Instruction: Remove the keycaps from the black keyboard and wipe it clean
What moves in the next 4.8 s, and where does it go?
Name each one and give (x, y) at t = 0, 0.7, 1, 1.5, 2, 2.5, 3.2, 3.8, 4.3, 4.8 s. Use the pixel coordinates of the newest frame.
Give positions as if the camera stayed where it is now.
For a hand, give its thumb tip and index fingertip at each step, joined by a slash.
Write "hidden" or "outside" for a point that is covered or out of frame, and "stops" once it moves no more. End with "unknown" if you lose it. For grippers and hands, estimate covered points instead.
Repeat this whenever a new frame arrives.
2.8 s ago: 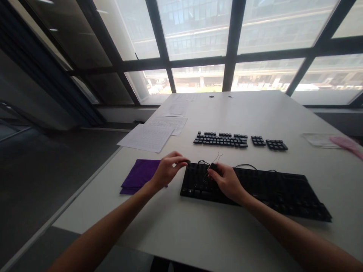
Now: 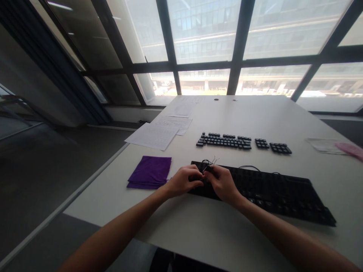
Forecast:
wire keycap puller with black handle: (209, 168) (214, 164) (216, 162) (215, 163) (216, 162) (208, 175) (219, 166) (219, 164) stops
small black keycap: hidden (206, 177) (204, 151) (206, 147) (205, 144) stops
small black keycap: hidden hidden hidden hidden hidden hidden hidden (211, 170) (210, 152) (209, 147)
left hand: (204, 184)/(205, 179) (207, 180)/(209, 178) (206, 153)/(206, 151) (207, 147)/(207, 146) (206, 147)/(206, 144) (206, 174)/(211, 175) (208, 178)/(211, 171) (208, 174)/(213, 173) (211, 154)/(213, 150) (211, 148)/(210, 147)
right hand: (205, 171)/(205, 177) (209, 167)/(209, 175) (210, 165)/(208, 171) (210, 165)/(208, 172) (211, 164)/(208, 170) (206, 180)/(204, 183) (213, 168)/(212, 171) (215, 167)/(213, 169) stops

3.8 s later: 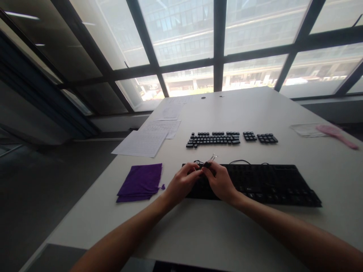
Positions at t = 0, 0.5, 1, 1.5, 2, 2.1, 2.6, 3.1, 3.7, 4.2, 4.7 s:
wire keycap puller with black handle: (208, 165) (209, 162) (209, 162) (208, 163) (212, 160) (210, 161) (200, 176) (208, 168) (212, 161) stops
small black keycap: (201, 172) (199, 152) (199, 147) stops
small black keycap: hidden hidden hidden hidden hidden hidden hidden hidden (204, 174) (198, 153) (205, 149)
left hand: (198, 176)/(204, 174) (200, 155)/(202, 151) (201, 148)/(200, 147) (198, 147)/(198, 143) (197, 146)/(197, 142) (198, 151)/(200, 149) (200, 171)/(204, 171) (205, 185)/(205, 180) (203, 176)/(208, 174) (199, 156)/(201, 151) (206, 152)/(207, 149)
right hand: (204, 168)/(203, 170) (204, 164)/(204, 169) (204, 166)/(204, 171) (204, 166)/(204, 171) (207, 163)/(207, 168) (206, 164)/(206, 169) (200, 187)/(198, 190) (205, 172)/(206, 176) (208, 166)/(208, 169) stops

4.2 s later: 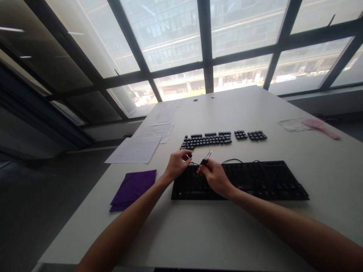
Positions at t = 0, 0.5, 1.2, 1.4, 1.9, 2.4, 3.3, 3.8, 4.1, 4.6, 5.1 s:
wire keycap puller with black handle: (204, 162) (203, 163) (203, 163) (202, 163) (202, 163) (203, 163) (199, 179) (203, 178) (209, 170) (210, 166) (210, 165)
small black keycap: (189, 156) (197, 151) (194, 147) stops
small black keycap: hidden hidden hidden hidden hidden hidden hidden hidden hidden (204, 175) (195, 167)
left hand: (191, 158)/(193, 154) (199, 154)/(199, 151) (196, 149)/(196, 147) (197, 149)/(197, 147) (197, 149)/(198, 147) (195, 148)/(196, 146) (198, 173)/(202, 173) (203, 190)/(200, 187) (204, 184)/(205, 179) (201, 177)/(206, 173) (197, 170)/(198, 167)
right hand: (200, 166)/(200, 171) (200, 166)/(200, 171) (199, 166)/(199, 172) (199, 166)/(199, 172) (199, 166)/(199, 172) (199, 166)/(199, 173) (197, 185)/(197, 188) (201, 181)/(201, 186) (204, 174)/(204, 177) (205, 169)/(205, 173) (206, 168)/(205, 173)

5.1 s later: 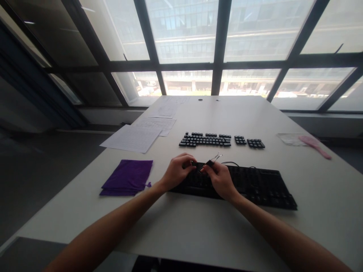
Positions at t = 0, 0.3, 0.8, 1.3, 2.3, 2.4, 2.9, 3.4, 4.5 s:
small black keycap: (193, 163) (190, 154) (190, 142) (187, 148) (191, 155) (191, 155) (189, 153) (196, 151) (197, 144)
left hand: (195, 167)/(196, 163) (194, 156)/(194, 154) (192, 141)/(193, 142) (188, 150)/(187, 148) (190, 150)/(192, 150) (191, 152)/(196, 152) (192, 156)/(191, 152) (197, 152)/(199, 151) (198, 145)/(199, 143)

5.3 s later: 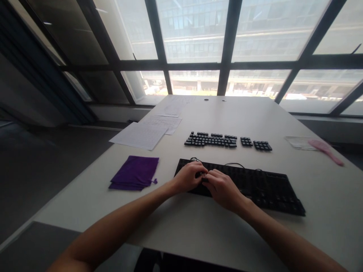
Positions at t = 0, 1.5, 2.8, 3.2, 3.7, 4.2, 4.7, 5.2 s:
wire keycap puller with black handle: (205, 178) (219, 163) (218, 162) (221, 161) (211, 178) (221, 170) (222, 167) (225, 165)
small black keycap: hidden (211, 175) (205, 144) stops
small black keycap: hidden hidden hidden hidden hidden hidden (213, 174) (210, 164)
left hand: (203, 175)/(208, 176) (211, 177)/(214, 173) (206, 146)/(207, 144) (209, 158)/(211, 159) (209, 173)/(210, 175) (215, 188)/(215, 182) (211, 178)/(215, 172) (212, 167)/(213, 163)
right hand: (205, 182)/(201, 184) (214, 166)/(213, 172) (213, 165)/(211, 171) (216, 164)/(215, 164) (212, 182)/(210, 185) (216, 174)/(215, 177) (218, 170)/(216, 172) (221, 167)/(219, 173)

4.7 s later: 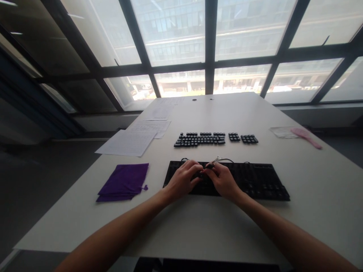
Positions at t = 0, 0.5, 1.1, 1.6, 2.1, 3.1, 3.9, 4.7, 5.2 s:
wire keycap puller with black handle: (210, 165) (212, 163) (212, 164) (212, 164) (215, 162) (212, 165) (215, 161) stops
small black keycap: (202, 173) (198, 164) (200, 147) (200, 144) (201, 144) (201, 144) (201, 144) hidden hidden
small black keycap: hidden hidden hidden hidden hidden hidden (206, 172) (202, 147) (203, 143)
left hand: (200, 177)/(204, 171) (200, 166)/(201, 162) (200, 150)/(202, 146) (200, 146)/(201, 145) (202, 153)/(203, 154) (207, 179)/(207, 174) (205, 172)/(208, 172) (205, 148)/(204, 148) (203, 143)/(203, 142)
right hand: (206, 169)/(205, 171) (209, 166)/(207, 171) (208, 167)/(207, 173) (208, 168)/(207, 173) (211, 165)/(212, 169) (209, 169)/(209, 174) (212, 165)/(212, 172) stops

